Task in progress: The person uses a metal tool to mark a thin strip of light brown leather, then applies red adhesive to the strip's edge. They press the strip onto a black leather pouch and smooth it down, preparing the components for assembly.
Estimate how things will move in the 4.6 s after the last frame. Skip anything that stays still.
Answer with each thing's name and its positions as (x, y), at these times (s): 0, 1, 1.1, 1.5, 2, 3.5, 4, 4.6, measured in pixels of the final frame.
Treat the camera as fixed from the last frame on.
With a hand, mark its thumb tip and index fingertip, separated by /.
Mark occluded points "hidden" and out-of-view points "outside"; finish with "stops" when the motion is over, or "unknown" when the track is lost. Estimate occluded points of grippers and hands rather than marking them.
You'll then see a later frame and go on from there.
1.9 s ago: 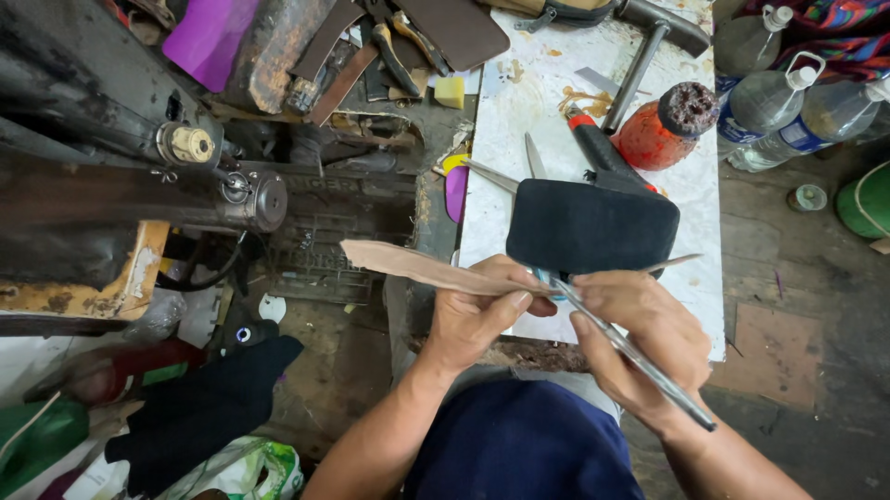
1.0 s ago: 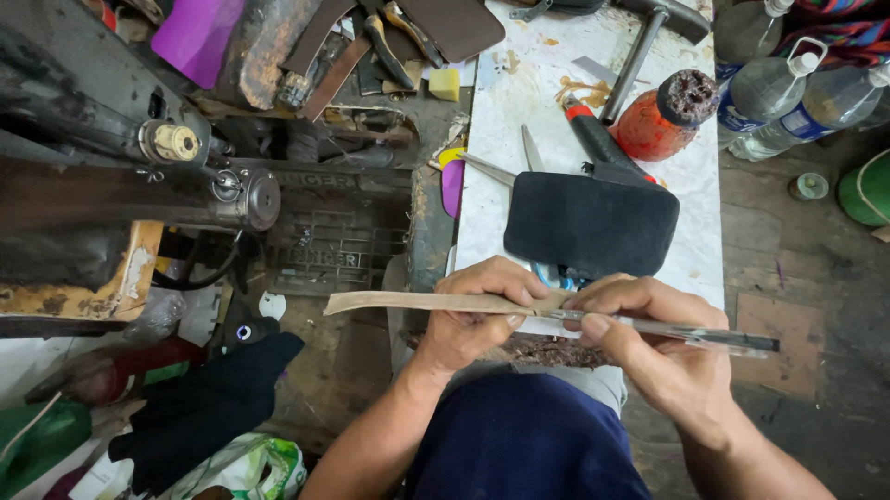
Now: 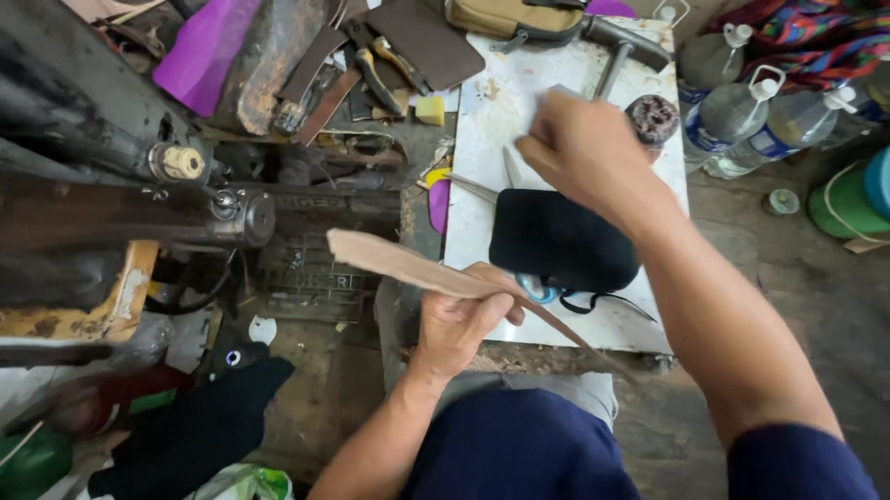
light brown leather strip: (470, 287) (427, 317) (406, 304) (440, 242) (477, 254) (561, 297) (554, 275) (548, 284)
black leather pouch: (563, 242) (581, 257) (599, 234) (664, 265) (579, 315) (632, 345) (632, 354) (614, 345)
silver marking pen: (582, 235) (529, 121) stops
left hand: (508, 295)/(521, 294) (460, 328)/(471, 329) (427, 311)/(440, 308) (456, 242)/(463, 225) (513, 244)/(515, 226) (573, 316)/(580, 287) (550, 271)/(568, 269) (537, 281)/(554, 283)
right hand: (529, 139)/(551, 147) (559, 209)/(551, 204) (607, 189)/(597, 180) (687, 206)/(679, 208) (579, 267)/(581, 261) (607, 304)/(606, 305) (603, 316)/(605, 314) (588, 303)/(589, 303)

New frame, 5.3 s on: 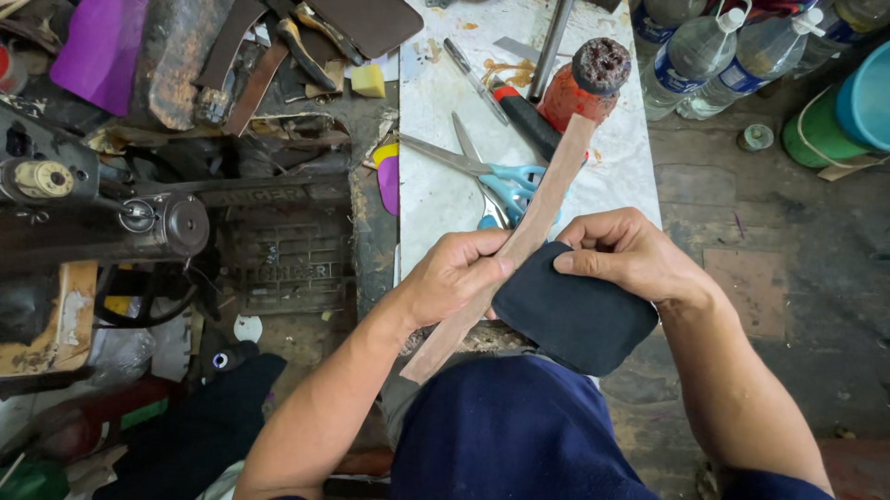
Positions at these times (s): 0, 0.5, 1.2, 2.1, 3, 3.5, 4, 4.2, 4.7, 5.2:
light brown leather strip: (512, 253) (513, 259) (513, 258) (516, 258) (518, 257) (518, 247) (479, 232) (482, 234) (478, 227) (478, 221)
black leather pouch: (574, 310) (576, 312) (576, 312) (575, 314) (574, 312) (575, 311) (547, 292) (547, 291) (552, 284) (554, 278)
left hand: (516, 263)/(535, 255) (515, 283)/(533, 259) (512, 287)/(534, 253) (512, 284)/(533, 252) (512, 283)/(529, 259) (508, 280)/(521, 250) (478, 261)/(487, 226) (477, 262)/(489, 233) (477, 260)/(484, 239) (483, 256)/(483, 233)
right hand: (553, 269)/(556, 267) (555, 270)/(560, 269) (555, 270)/(556, 267) (557, 279)/(556, 269) (558, 277)/(555, 267) (554, 274)/(550, 268) (583, 258)/(584, 201) (594, 302)/(603, 245) (615, 285)/(628, 270) (609, 276)/(616, 225)

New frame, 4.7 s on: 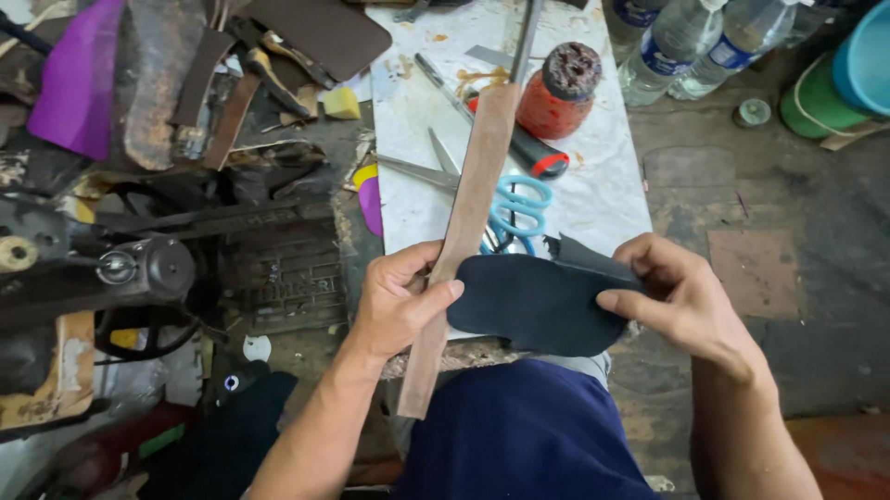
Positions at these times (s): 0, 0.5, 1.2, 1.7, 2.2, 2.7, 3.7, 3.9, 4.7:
left hand: (460, 284)/(466, 261) (466, 279)/(464, 256) (468, 278)/(467, 253) (468, 278)/(465, 252) (468, 278)/(466, 250) (460, 281)/(467, 248) (459, 281)/(467, 253) (459, 283)/(468, 254) (464, 297)/(467, 287)
right hand: (604, 296)/(616, 279) (598, 287)/(601, 233) (603, 283)/(605, 236) (601, 283)/(604, 235) (600, 278)/(600, 233) (605, 279)/(601, 239) (607, 281)/(603, 243) (608, 282)/(604, 243) (608, 300)/(596, 288)

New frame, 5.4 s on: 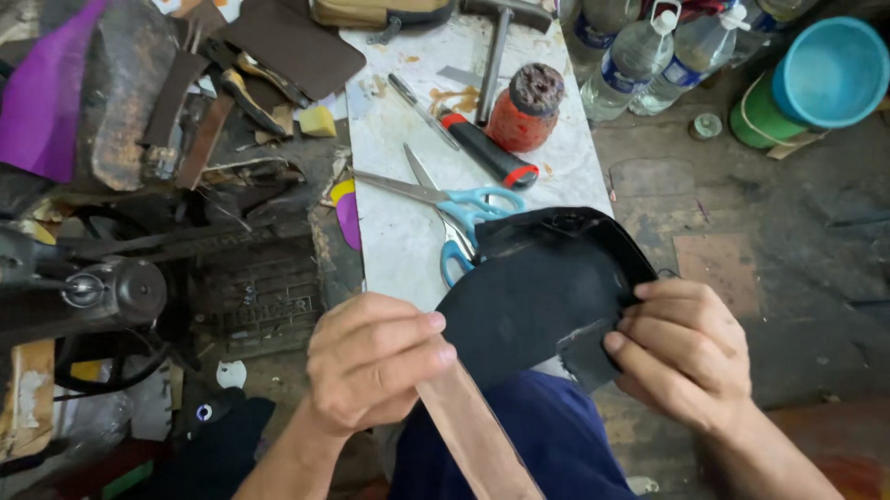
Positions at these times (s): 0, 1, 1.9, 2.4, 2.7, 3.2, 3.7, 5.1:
light brown leather strip: (452, 403) (460, 404) (433, 291) (432, 254) (435, 253) (436, 256) stops
black leather pouch: (545, 292) (553, 297) (529, 303) (522, 278) (520, 279) (521, 280) (521, 281) (529, 281)
left hand: (428, 350)/(451, 347) (424, 346)/(455, 346) (450, 318)/(456, 280) (448, 281)/(447, 239) (452, 286)/(450, 244) (455, 284)/(452, 244) stops
right hand: (622, 378)/(610, 338) (616, 352)/(607, 342) (577, 263)/(573, 239) (559, 246)/(561, 216) (550, 247)/(550, 216) (552, 250)/(553, 216) (551, 247)/(551, 214) (559, 246)/(560, 211)

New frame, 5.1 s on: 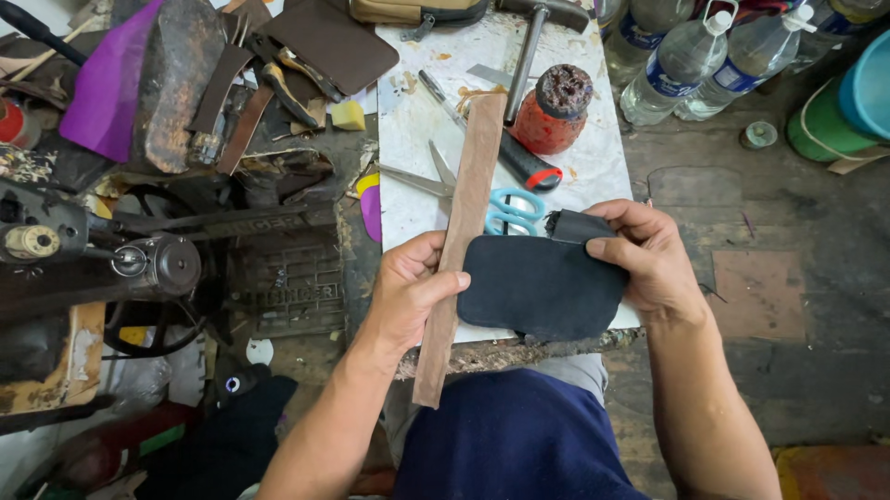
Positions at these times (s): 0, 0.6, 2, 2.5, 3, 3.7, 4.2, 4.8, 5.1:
light brown leather strip: (458, 250) (458, 249) (456, 344) (453, 346) (448, 377) (422, 250) (425, 244) (424, 238) (425, 295)
black leather pouch: (542, 285) (541, 284) (529, 268) (525, 267) (518, 278) (514, 255) stops
left hand: (473, 280)/(473, 241) (468, 280)/(468, 245) (452, 322)/(463, 319) (441, 334)/(460, 325) (425, 322)/(445, 323) (438, 273)/(436, 245) (440, 270)/(436, 245) (439, 250)/(425, 208) (457, 216)/(416, 156)
right hand: (576, 251)/(579, 217) (574, 254)/(578, 216) (585, 328)/(579, 316) (588, 329)/(581, 316) (588, 315)/(588, 298) (536, 203)/(541, 167) (556, 195)/(554, 172) (590, 132)/(604, 117) (524, 118)/(553, 61)

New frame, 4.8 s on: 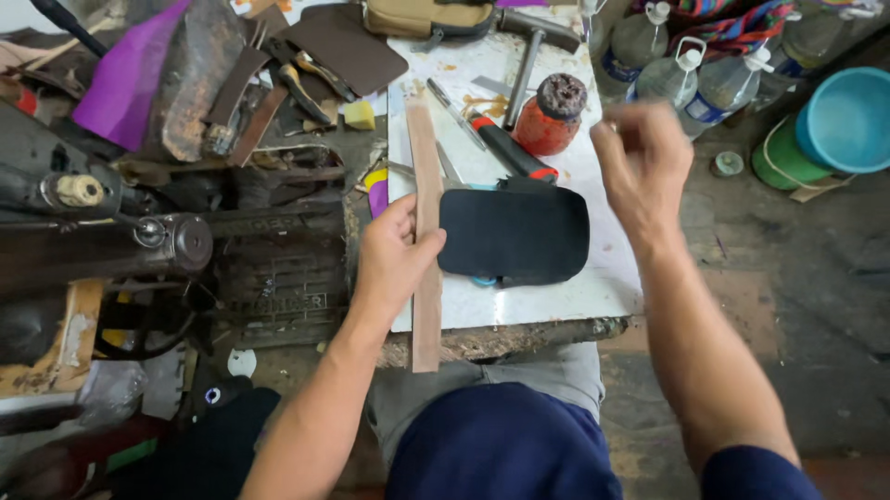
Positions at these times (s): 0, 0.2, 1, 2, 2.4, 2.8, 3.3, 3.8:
light brown leather strip: (428, 225) (429, 277) (429, 258) (408, 180) (523, 311) (537, 306) stops
crusty dark jar lid: (562, 94) (553, 93) (674, 12) (586, 145) stops
left hand: (446, 229)/(433, 191) (466, 195)/(429, 139) (574, 146)/(559, 58) (422, 211)/(403, 161) (498, 309)/(551, 293) (525, 313)/(524, 312) (521, 315)/(530, 309) (520, 321)/(527, 313)
right hand: (587, 122)/(599, 110) (527, 111)/(553, 61) outside/(658, 11) (546, 183)/(558, 165) (697, 143)/(691, 143) (613, 114)/(559, 97) (587, 108)/(553, 89) (595, 127)/(570, 111)

